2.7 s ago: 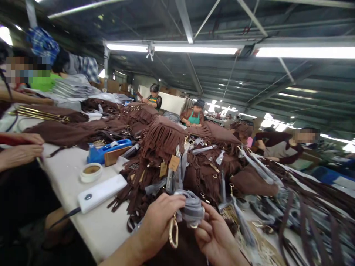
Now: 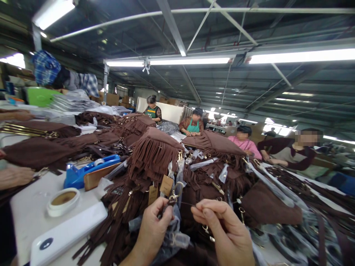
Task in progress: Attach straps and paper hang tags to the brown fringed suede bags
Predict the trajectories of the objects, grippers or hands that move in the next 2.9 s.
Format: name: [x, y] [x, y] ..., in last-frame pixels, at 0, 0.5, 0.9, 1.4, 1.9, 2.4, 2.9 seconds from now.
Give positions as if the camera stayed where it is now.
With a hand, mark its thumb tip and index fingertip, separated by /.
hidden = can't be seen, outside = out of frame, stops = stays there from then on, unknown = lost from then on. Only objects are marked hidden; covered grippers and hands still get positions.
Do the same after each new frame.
coiled plastic-wrapped strap with gold clasps: [172, 231] [173, 232] [175, 233] [174, 237] [176, 245] [184, 237] [182, 235]
left hand: [172, 205]/[171, 214] [171, 205]/[171, 214] [175, 211]/[178, 209] [178, 208]/[182, 207] [183, 219]/[184, 216] [182, 241]/[191, 242] [176, 228]/[188, 225]
right hand: [203, 210]/[199, 211] [195, 215]/[191, 223] [188, 215]/[184, 224] [182, 218]/[180, 226] [185, 222]/[188, 232] [196, 224]/[198, 232] [189, 226]/[192, 235]

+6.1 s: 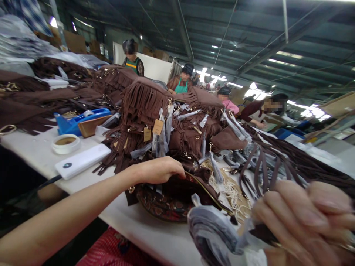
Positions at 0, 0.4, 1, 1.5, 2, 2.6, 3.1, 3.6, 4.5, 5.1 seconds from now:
coiled plastic-wrapped strap with gold clasps: hidden [201, 236] [201, 236] [213, 211] [165, 163] [169, 186] [164, 184] [163, 181] [158, 179] [167, 190]
brown fringed suede bag: [173, 194] [171, 186] [174, 184] [171, 186] [168, 187] [170, 190] [170, 187] [169, 184] [168, 181] [172, 183]
left hand: [173, 173]/[187, 184] [171, 162]/[187, 170] [156, 169]/[182, 166] [153, 178]/[173, 166] [161, 178]/[173, 173] [157, 173]/[169, 166] [156, 172]/[168, 165] [154, 172]/[167, 164] [153, 177]/[160, 173] [158, 166]/[155, 170]

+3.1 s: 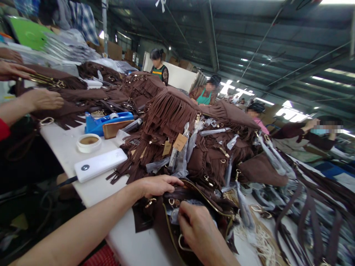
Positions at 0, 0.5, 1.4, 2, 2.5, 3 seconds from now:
coiled plastic-wrapped strap with gold clasps: [180, 214] [179, 209] [174, 206] [188, 233] [183, 234] [182, 236]
left hand: [172, 194]/[185, 187] [170, 194]/[185, 187] [169, 204]/[178, 200] [179, 194]/[176, 199] [186, 207]/[185, 200] [180, 210]/[180, 218]
right hand: [183, 214]/[180, 225] [176, 208]/[176, 220] [173, 202]/[176, 215] [192, 205]/[188, 211] [189, 213]/[187, 211] [190, 212]/[186, 214]

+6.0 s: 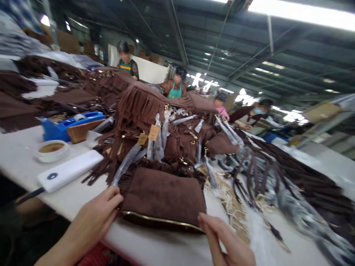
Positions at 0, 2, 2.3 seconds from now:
brown fringed suede bag: [164, 197] [176, 196] [174, 191]
left hand: [113, 208]/[122, 208] [141, 211]/[154, 196] [119, 187]/[124, 186]

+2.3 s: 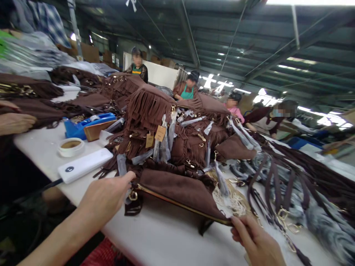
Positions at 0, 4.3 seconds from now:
left hand: [123, 184]/[128, 185] [198, 206]/[211, 183]
right hand: [234, 223]/[234, 231] [272, 164]/[265, 168]

